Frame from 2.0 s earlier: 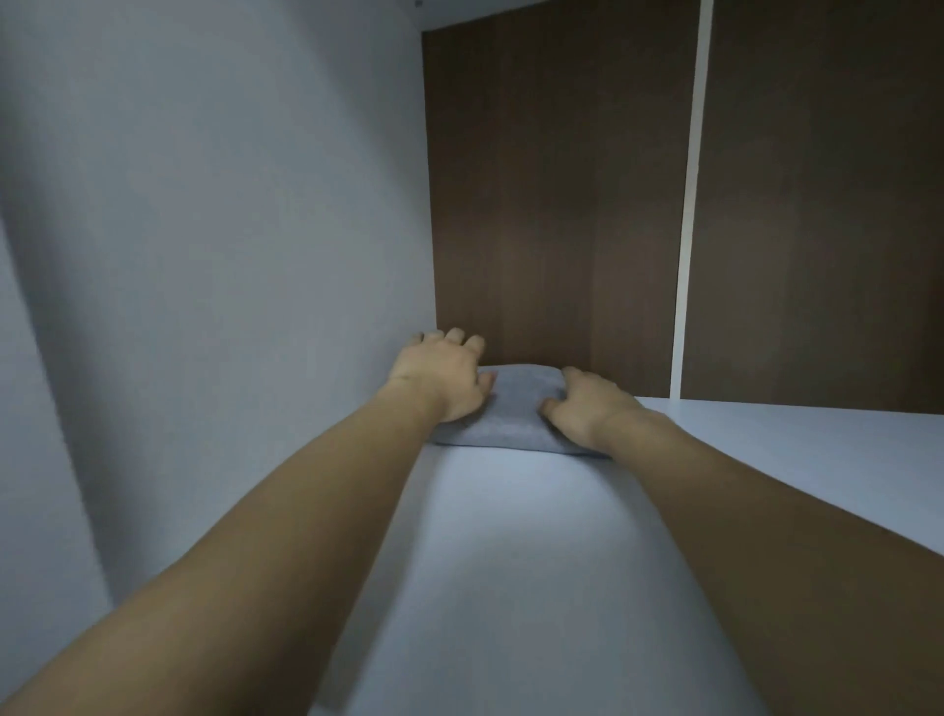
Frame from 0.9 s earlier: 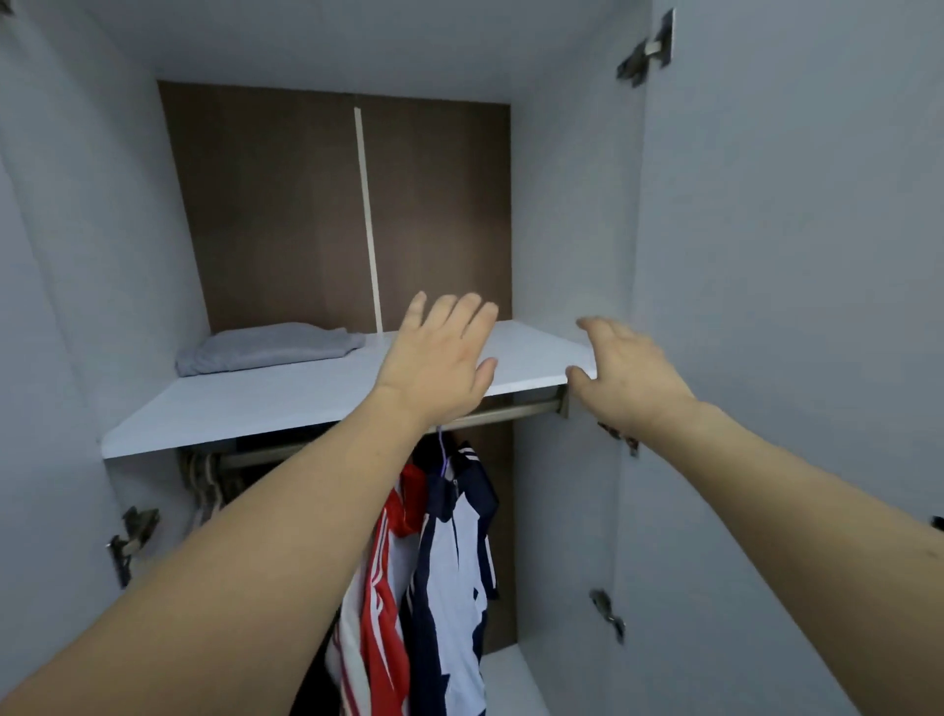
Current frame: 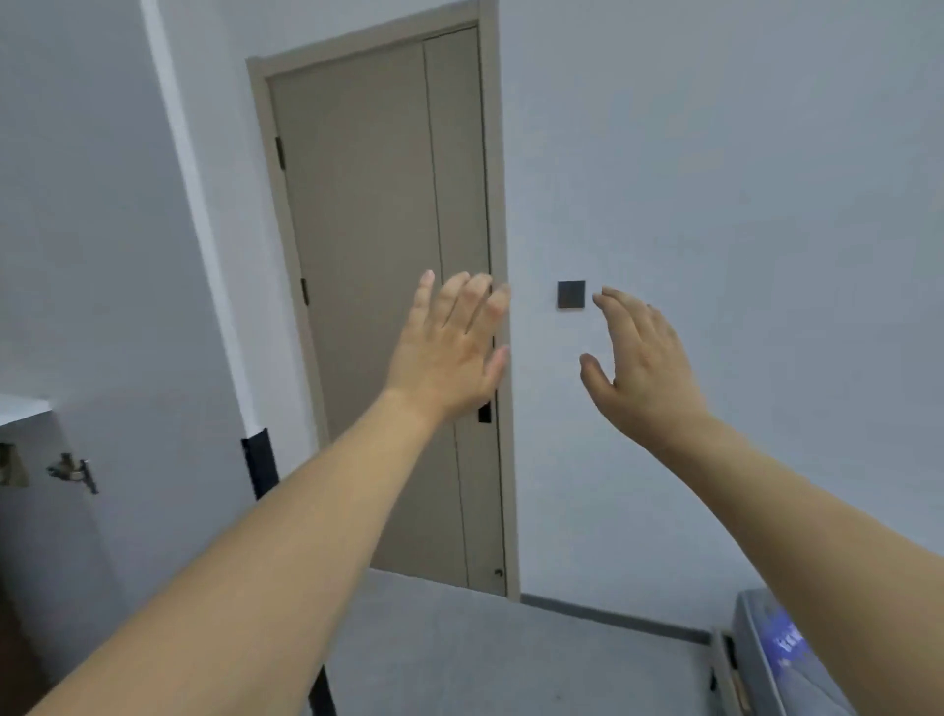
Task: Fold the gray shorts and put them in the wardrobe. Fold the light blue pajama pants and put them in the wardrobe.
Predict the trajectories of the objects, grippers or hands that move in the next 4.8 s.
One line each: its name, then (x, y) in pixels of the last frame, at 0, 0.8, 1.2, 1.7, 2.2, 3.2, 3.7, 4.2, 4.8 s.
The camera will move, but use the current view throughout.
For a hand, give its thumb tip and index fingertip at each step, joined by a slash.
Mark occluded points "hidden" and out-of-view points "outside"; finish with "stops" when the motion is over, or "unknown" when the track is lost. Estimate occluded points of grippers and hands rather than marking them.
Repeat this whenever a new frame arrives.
left hand: (499, 350)/(495, 287) (884, 437)/(890, 407) outside outside outside outside outside outside outside
right hand: (590, 358)/(602, 301) outside outside outside outside outside outside outside outside

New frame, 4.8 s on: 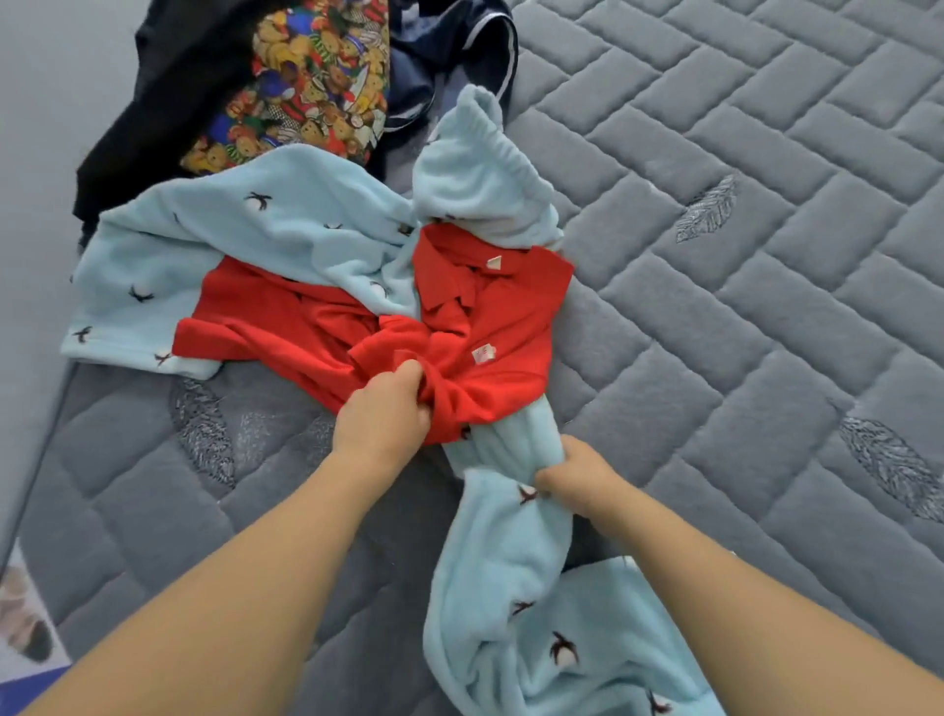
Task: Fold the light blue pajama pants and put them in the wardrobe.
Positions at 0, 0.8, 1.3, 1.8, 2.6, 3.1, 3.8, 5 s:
light blue patterned pajama pants: (406, 273) (514, 422) (580, 453) (580, 469) (938, 480) hidden outside outside
red polo shirt: (413, 340) (336, 530) stops
left hand: (414, 403)/(409, 393) (428, 423)/(427, 433) (548, 416)/(543, 418) (556, 366)/(557, 385) outside unknown
right hand: (546, 485)/(530, 473) (601, 497)/(620, 510) (750, 389)/(702, 380) (667, 413)/(687, 427) outside unknown

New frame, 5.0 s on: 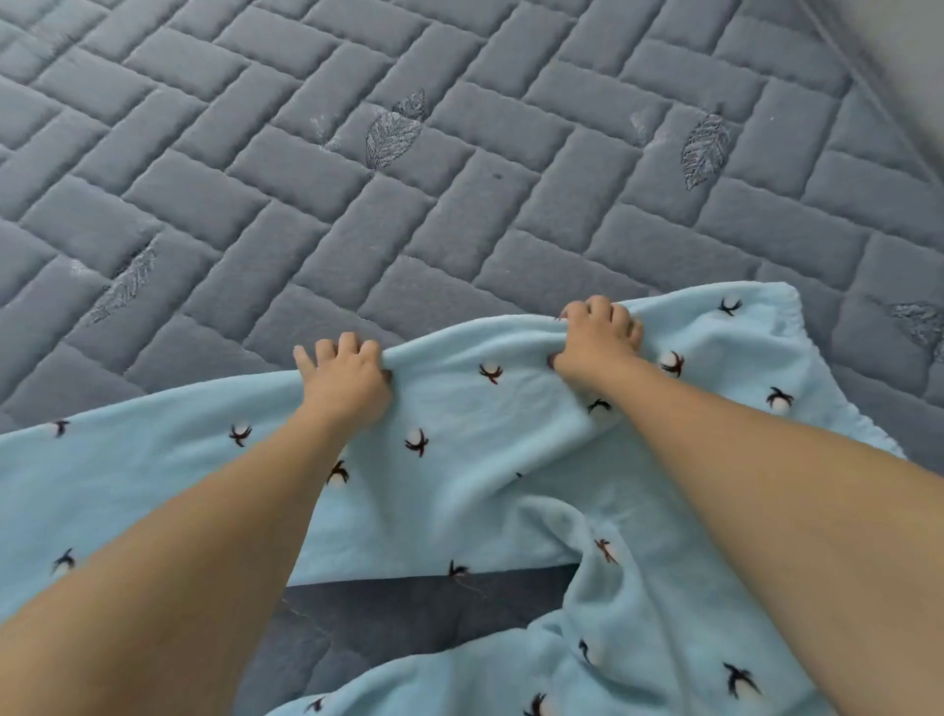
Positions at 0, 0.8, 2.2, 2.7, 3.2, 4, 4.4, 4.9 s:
light blue patterned pajama pants: (509, 458) (523, 482) (406, 684) (461, 524) (525, 533) (458, 581) (404, 610) (335, 637)
left hand: (370, 364)/(364, 359) (347, 662)/(337, 636) outside (434, 619)/(426, 580) (539, 551)/(520, 537) (275, 624)/(244, 646) (159, 648)/(122, 674) outside
right hand: (564, 356)/(569, 319) (442, 640)/(432, 587) outside (616, 676)/(609, 667) (716, 684)/(702, 679) outside outside outside

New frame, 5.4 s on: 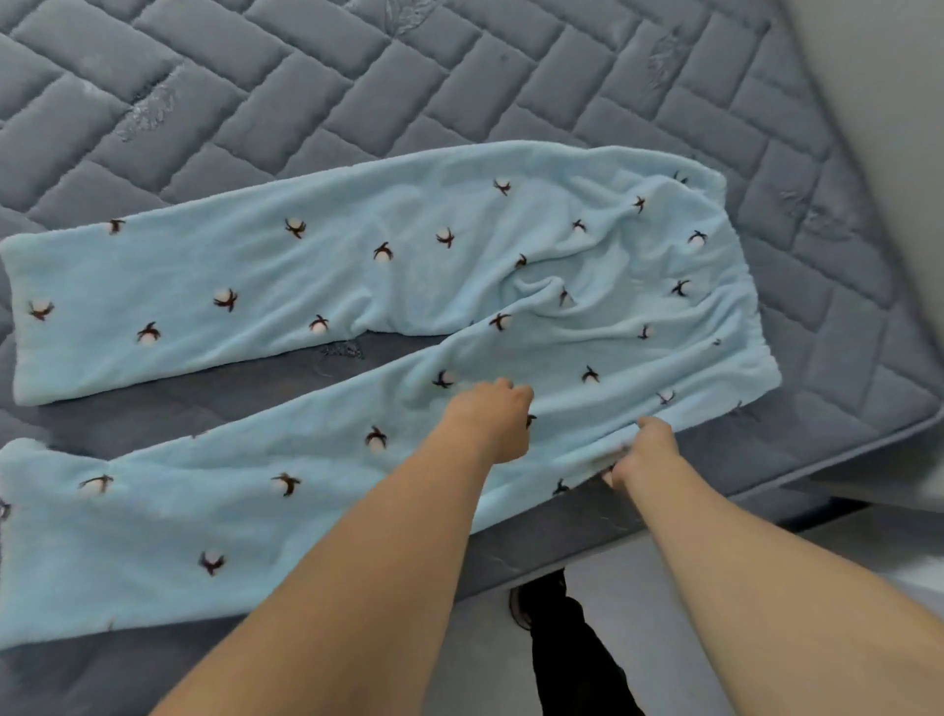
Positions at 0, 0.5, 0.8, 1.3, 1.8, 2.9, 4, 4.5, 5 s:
light blue patterned pajama pants: (443, 347) (501, 321) (513, 233) (510, 241) (537, 232) (540, 246) (409, 229) (384, 220) (332, 237)
left hand: (511, 419)/(514, 410) (589, 391)/(572, 400) (519, 122)/(508, 120) (519, 141)/(506, 146) (522, 180)/(501, 164) (525, 181)/(497, 175) (144, 351)/(142, 346) (75, 263)/(49, 237) (56, 289)/(28, 305)
right hand: (627, 412)/(613, 422) (756, 314)/(751, 312) (733, 124)/(705, 149) (604, 178)/(622, 149) (627, 193)/(650, 171) (715, 173)/(733, 179) (311, 270)/(304, 268) (331, 192)/(330, 180) (241, 239)/(236, 187)

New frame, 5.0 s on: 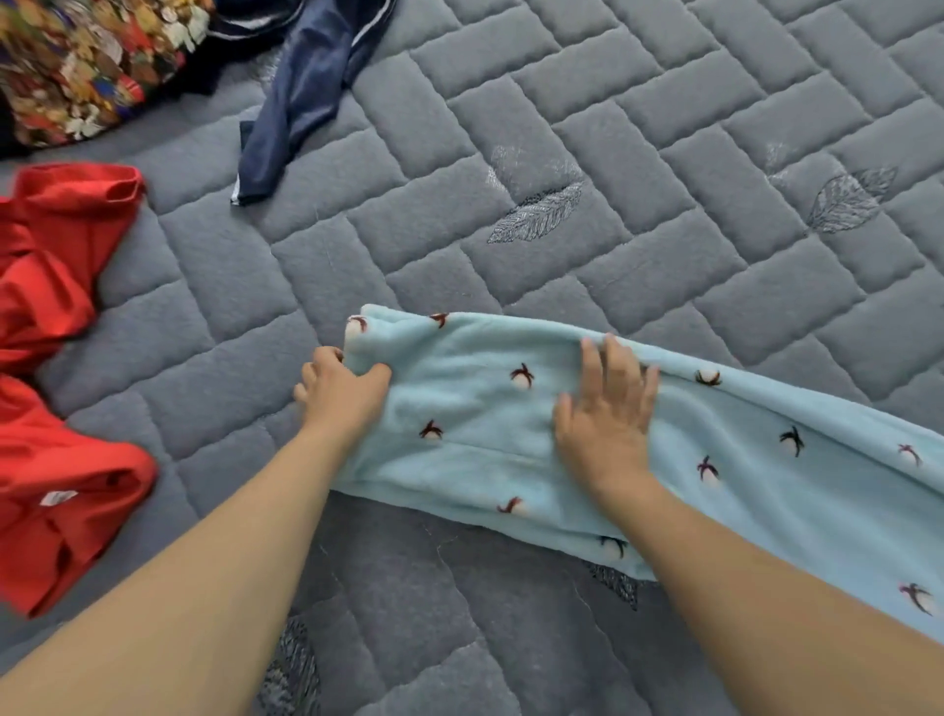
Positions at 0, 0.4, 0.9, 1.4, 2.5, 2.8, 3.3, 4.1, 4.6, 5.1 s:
light blue patterned pajama pants: (686, 472) (689, 486) (734, 509) outside outside outside outside outside outside outside
left hand: (381, 370)/(347, 364) (381, 308)/(364, 316) (419, 308)/(395, 271) outside (919, 473)/(869, 423) outside/(935, 463) (823, 424)/(826, 414) outside outside outside
right hand: (568, 402)/(591, 346) (508, 496)/(508, 487) (486, 481)/(500, 477) (848, 595)/(874, 582) (906, 626)/outside (926, 645)/(916, 611) (796, 603)/(759, 620) outside outside outside

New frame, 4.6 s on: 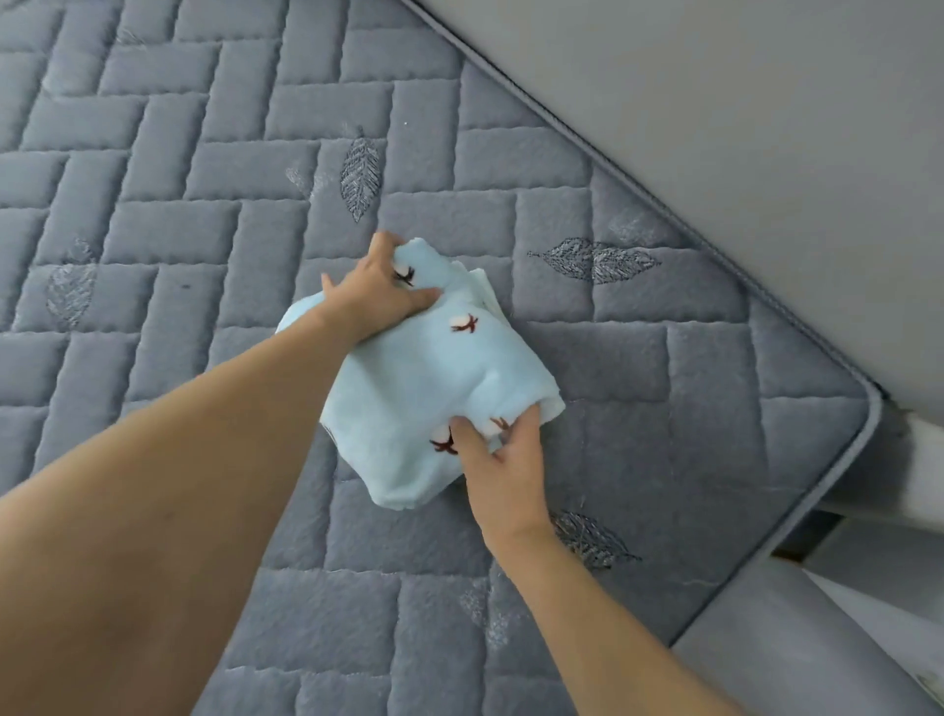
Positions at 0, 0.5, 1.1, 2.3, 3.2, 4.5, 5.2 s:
light blue patterned pajama pants: (435, 376) (431, 378) (454, 407) hidden hidden hidden hidden
left hand: (436, 288)/(403, 256) (412, 250)/(384, 250) (444, 336)/(412, 362) unknown
right hand: (447, 420)/(478, 389) (383, 457)/(413, 416) (507, 391)/(485, 401) unknown

